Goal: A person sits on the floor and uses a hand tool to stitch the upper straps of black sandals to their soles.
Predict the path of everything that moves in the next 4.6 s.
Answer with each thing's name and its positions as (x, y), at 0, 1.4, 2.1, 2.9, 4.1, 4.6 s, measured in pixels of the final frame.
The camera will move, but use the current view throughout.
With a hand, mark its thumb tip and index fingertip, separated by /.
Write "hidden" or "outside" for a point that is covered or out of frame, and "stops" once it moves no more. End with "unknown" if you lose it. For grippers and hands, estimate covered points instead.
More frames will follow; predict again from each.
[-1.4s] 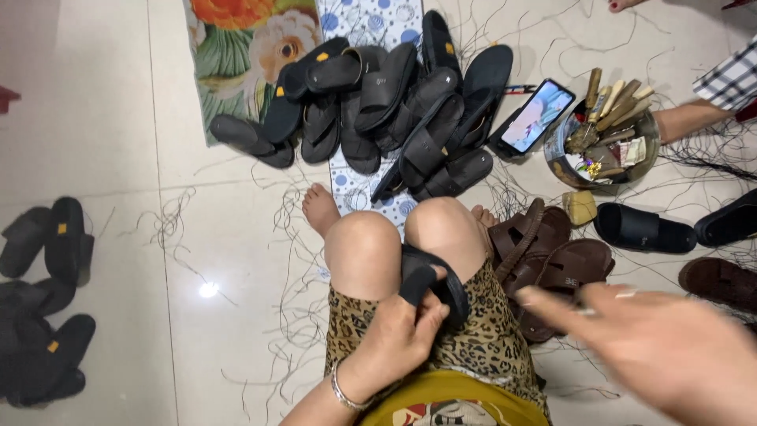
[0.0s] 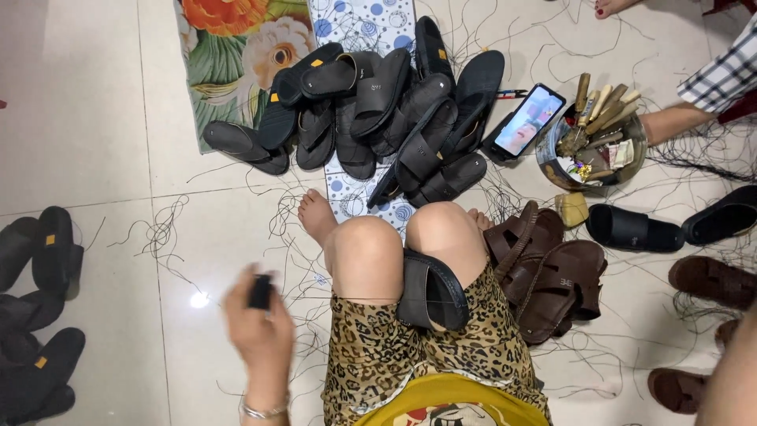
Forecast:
stitching awl: hidden (481, 297) (480, 335) hidden (485, 328) (484, 336)
black stitching thread: (361, 299) (462, 281) hidden hidden hidden (462, 335)
left hand: (276, 289)/(267, 273) (441, 307)/(412, 331) (453, 339)/(421, 356) (408, 373)/(407, 363) (473, 342)/(429, 342) (455, 352)/(445, 352)
right hand: (728, 195)/(736, 199) (467, 266)/(481, 298) (464, 315)/(487, 340) (500, 388)/(484, 363) (496, 343)/(495, 330) (495, 348)/(491, 334)

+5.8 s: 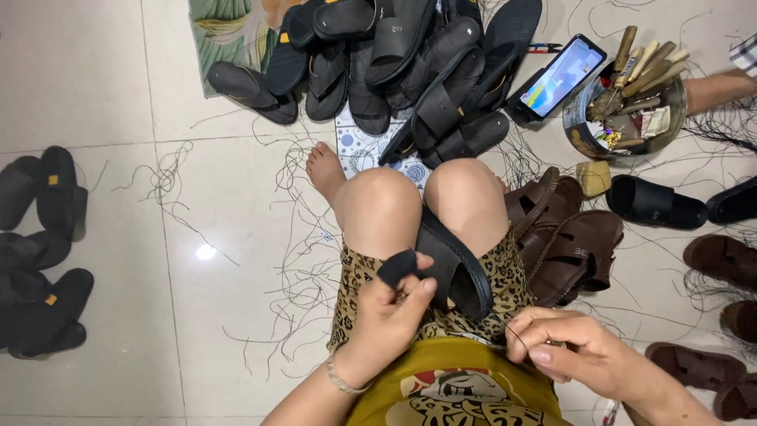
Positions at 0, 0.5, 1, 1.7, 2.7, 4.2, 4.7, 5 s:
black slide sandal: (452, 263) (452, 263) (452, 263) (445, 247) (456, 252) (451, 254) stops
stitching awl: (556, 344) (541, 328) (529, 315) hidden (544, 300) (596, 298) (518, 319) (732, 216)
black stitching thread: (513, 334) (372, 267) (501, 308) hidden hidden (518, 283) (469, 298) (379, 273)
left hand: (435, 287)/(434, 271) (300, 253)/(301, 236) (487, 378)/(503, 331) (471, 297)/(473, 280) (491, 303)/(447, 300) (453, 276)/(460, 242) (463, 317)/(464, 285) (337, 259)/(335, 255)
right hand: (526, 344)/(513, 352) (700, 227)/(700, 247) (505, 315)/(492, 284) (512, 304)/(500, 317) (588, 318)/(513, 288) (585, 316)/(553, 270) (493, 318)/(479, 301) (686, 197)/(662, 207)

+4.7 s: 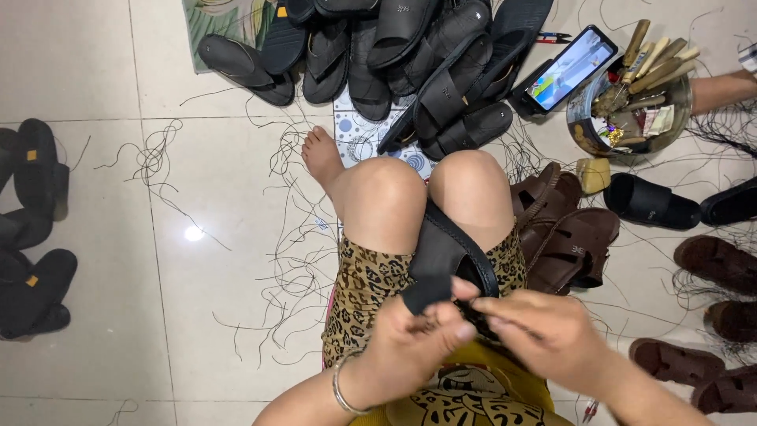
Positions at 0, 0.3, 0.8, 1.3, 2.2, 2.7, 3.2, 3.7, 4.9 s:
stitching awl: (520, 324) (737, 227) (538, 310) (539, 309) (546, 286) (502, 284) (500, 286) (599, 300) hidden
black stitching thread: (473, 302) (379, 271) (442, 265) (519, 259) hidden hidden (477, 285) hidden (494, 267)
left hand: (469, 323)/(471, 291) (336, 255)/(335, 251) (492, 367)/(507, 311) (462, 282)/(436, 296) (481, 309)/(447, 272) (493, 301)/(448, 298) (475, 323)/(484, 309) (459, 272)/(468, 249) (442, 288)/(440, 287)
right hand: (495, 322)/(481, 304) (692, 206)/(667, 215) (512, 310)/(495, 293) (525, 268)/(518, 297) (554, 310)/(501, 282) (516, 292)/(523, 289) (518, 297)/(503, 278) (588, 318)/(552, 269) (564, 248)/(555, 255)

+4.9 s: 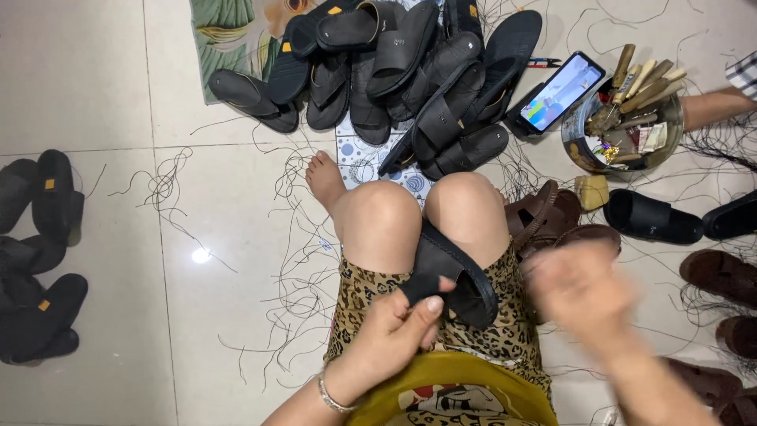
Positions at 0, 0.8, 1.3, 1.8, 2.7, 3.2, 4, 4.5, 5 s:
black slide sandal: (454, 271) (450, 263) (450, 263) (447, 272) (450, 243) (442, 253) stops
black stitching thread: (491, 286) (380, 284) hidden hidden hidden hidden hidden hidden hidden
left hand: (439, 308)/(438, 307) (301, 250)/(307, 277) (433, 301)/(435, 295) (313, 281)/(306, 272) (467, 346)/(437, 349) (318, 287)/(319, 278) (419, 252)/(403, 224) (468, 349)/(450, 303) (298, 279)/(290, 279)
right hand: (559, 267)/(551, 274) (518, 301)/(499, 321) (485, 307)/(477, 324) (441, 272)/(439, 237) (460, 283)/(465, 254) (468, 256)/(458, 246) (476, 242)/(463, 239) (487, 239)/(472, 238) (487, 252)/(474, 243)

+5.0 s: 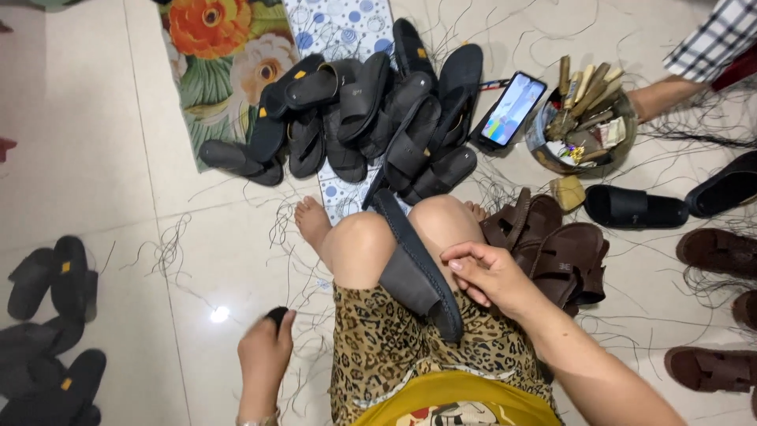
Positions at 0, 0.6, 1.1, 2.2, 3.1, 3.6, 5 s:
stitching awl: hidden (520, 327) (527, 328) (476, 322) (465, 320) (545, 327) (707, 256)
black stitching thread: hidden hidden hidden (444, 324) (435, 336) (482, 320) (369, 310)
left hand: (291, 318)/(286, 320) (459, 346)/(437, 277) (467, 341)/(434, 279) (440, 333)/(433, 335) (426, 350)/(431, 340) (449, 325)/(451, 311) (296, 309)/(288, 307)
right hand: (456, 264)/(444, 258) (519, 345)/(479, 315) (540, 350)/(487, 322) (483, 334)/(472, 312) (474, 328)/(468, 309) (555, 341)/(493, 312) (681, 239)/(690, 234)

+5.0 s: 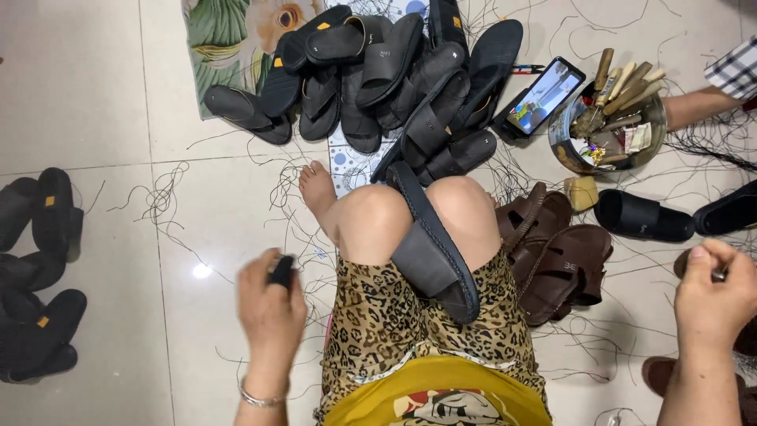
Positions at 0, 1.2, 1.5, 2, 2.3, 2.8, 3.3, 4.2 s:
stitching awl: (718, 273) (599, 299) (563, 307) (521, 312) (530, 306) (480, 305) (476, 306) (526, 334)
black stitching thread: (373, 285) hidden hidden hidden hidden hidden (452, 303) (496, 319)
left hand: (299, 275)/(291, 271) (443, 338)/(431, 340) (249, 272)/(255, 275) (473, 326)/(454, 270) (473, 314)/(457, 269) (464, 317)/(446, 275) (447, 311)/(456, 307) (433, 291)/(441, 289)
right hand: (694, 254)/(705, 250) (466, 356)/(461, 347) (544, 317)/(525, 265) (522, 333)/(487, 302) (545, 327)/(493, 302) (485, 315)/(493, 302) (486, 313)/(489, 305) (510, 329)/(533, 359)

